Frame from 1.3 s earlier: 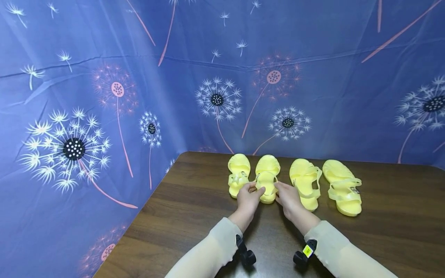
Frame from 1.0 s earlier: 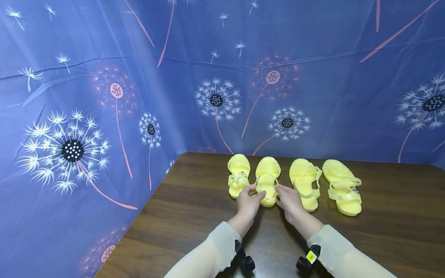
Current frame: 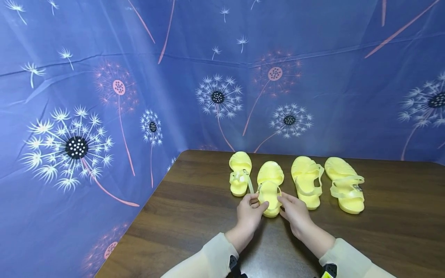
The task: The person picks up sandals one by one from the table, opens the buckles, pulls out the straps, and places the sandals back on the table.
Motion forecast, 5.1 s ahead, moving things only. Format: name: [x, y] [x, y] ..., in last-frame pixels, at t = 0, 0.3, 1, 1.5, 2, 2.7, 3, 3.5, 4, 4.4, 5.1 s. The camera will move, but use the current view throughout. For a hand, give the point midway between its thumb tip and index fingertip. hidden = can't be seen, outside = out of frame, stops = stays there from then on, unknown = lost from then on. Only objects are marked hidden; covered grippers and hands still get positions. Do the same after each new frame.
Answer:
yellow sandal: [270, 188] [270, 190] [271, 196] [272, 198] stops
left hand: [270, 201] [270, 205] [272, 212] [273, 214] [268, 213] [263, 206] stops
right hand: [285, 196] [285, 200] [288, 206] [288, 208] [286, 200] [266, 192] [265, 196] [266, 201] stops

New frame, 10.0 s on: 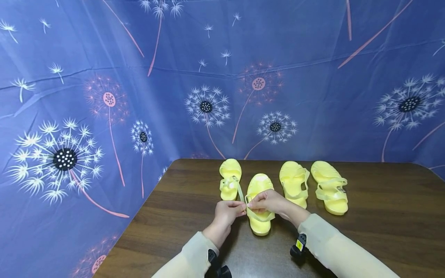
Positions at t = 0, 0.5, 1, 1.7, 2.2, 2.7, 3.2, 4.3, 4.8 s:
left hand: [250, 208] [251, 207] [251, 205] [252, 201] [250, 197] [237, 191] [251, 200] [255, 204] [253, 204]
right hand: [253, 208] [254, 208] [254, 209] [255, 208] [254, 209] [254, 208] [254, 206] [258, 202] [260, 199]

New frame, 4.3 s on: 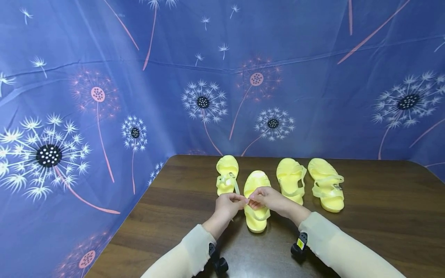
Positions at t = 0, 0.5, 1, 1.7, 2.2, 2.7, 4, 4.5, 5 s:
right hand: [254, 201] [257, 198] [259, 195] [260, 194] [260, 192] [254, 194] [256, 199] stops

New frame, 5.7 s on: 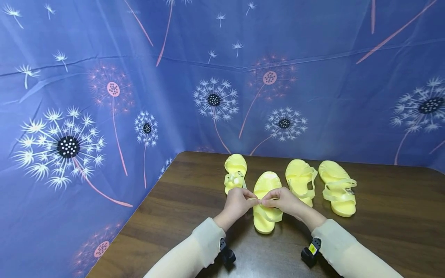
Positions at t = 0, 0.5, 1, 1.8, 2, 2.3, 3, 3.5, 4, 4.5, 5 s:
yellow sandal: [266, 202] [266, 203] [267, 203] [266, 203] [266, 203] [266, 203] [266, 203] [266, 203] [265, 202] [266, 199] [267, 193]
left hand: [264, 203] [265, 204] [262, 203] [261, 203] [259, 202] [259, 202] [259, 202] [257, 206] [259, 211] [261, 209] [265, 202]
right hand: [265, 205] [266, 205] [269, 204] [276, 202] [279, 201] [287, 194] [286, 200] [277, 214] [273, 217] [275, 213] [276, 206]

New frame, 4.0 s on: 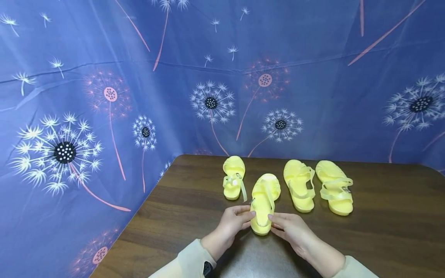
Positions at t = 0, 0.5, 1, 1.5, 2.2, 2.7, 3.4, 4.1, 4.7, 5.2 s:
yellow sandal: [264, 203] [265, 200] [265, 194] [266, 190] [267, 185] stops
left hand: [258, 213] [260, 210] [264, 203] [264, 199] [265, 193] [266, 191] [264, 191] [250, 180] [233, 174] [228, 178]
right hand: [272, 218] [274, 214] [275, 206] [276, 203] [275, 196] [277, 194] [280, 192] [281, 184] [260, 180] [247, 182]

